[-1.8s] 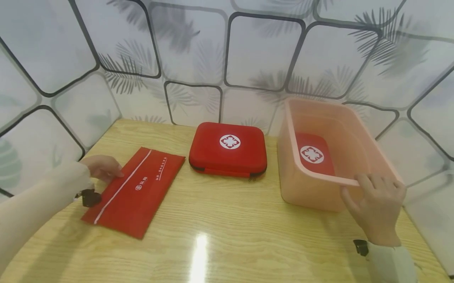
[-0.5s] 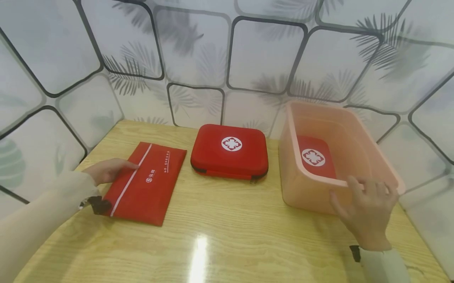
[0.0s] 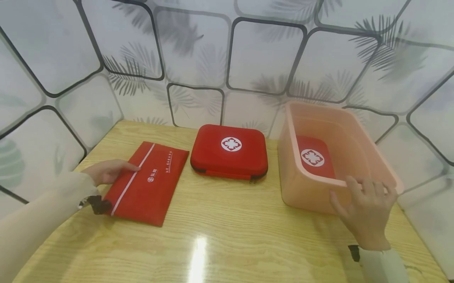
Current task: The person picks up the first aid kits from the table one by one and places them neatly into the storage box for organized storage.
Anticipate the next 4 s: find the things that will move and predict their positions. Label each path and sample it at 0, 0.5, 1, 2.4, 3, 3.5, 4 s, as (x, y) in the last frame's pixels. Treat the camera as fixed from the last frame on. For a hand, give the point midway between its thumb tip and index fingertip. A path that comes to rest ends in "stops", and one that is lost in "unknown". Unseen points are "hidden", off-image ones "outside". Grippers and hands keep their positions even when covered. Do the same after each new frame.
flat red pouch with white stripe: (148, 182) (150, 183) (148, 177) (148, 151) (145, 128) (185, 117) (239, 111)
left hand: (143, 170) (142, 176) (142, 173) (139, 144) (136, 120) (177, 109) (225, 103)

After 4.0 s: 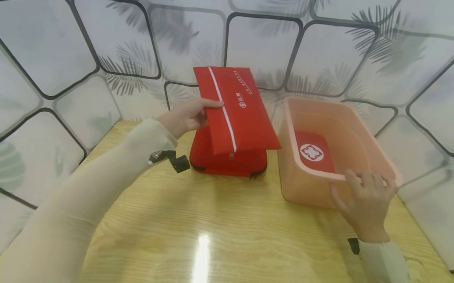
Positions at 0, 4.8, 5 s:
flat red pouch with white stripe: (236, 108) (330, 145) (330, 145)
left hand: (222, 100) (317, 113) (301, 108)
right hand: (339, 177) (334, 173) (329, 171)

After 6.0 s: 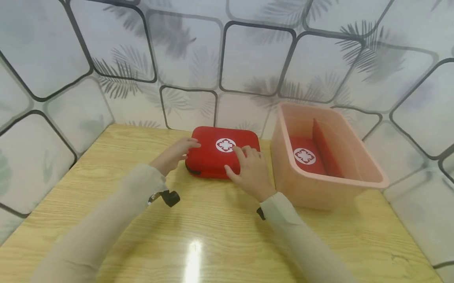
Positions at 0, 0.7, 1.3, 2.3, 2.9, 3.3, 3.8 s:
large red first aid case: (223, 153) (223, 152) (206, 161) (199, 166) (197, 168) (186, 156) (184, 125)
left hand: (199, 144) (191, 155) (172, 143) (171, 165) (170, 160) (158, 144) (151, 112)
right hand: (230, 158) (231, 164) (198, 188) (223, 154) (222, 163) (215, 152) (215, 117)

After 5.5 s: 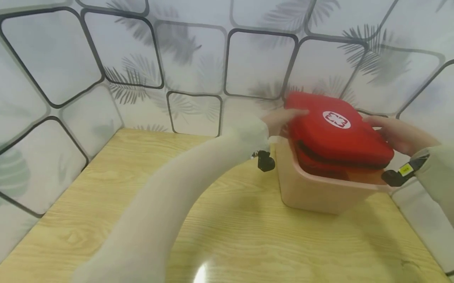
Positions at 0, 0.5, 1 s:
large red first aid case: (337, 132) (337, 138) (330, 145)
left hand: (307, 113) (309, 123) (310, 127)

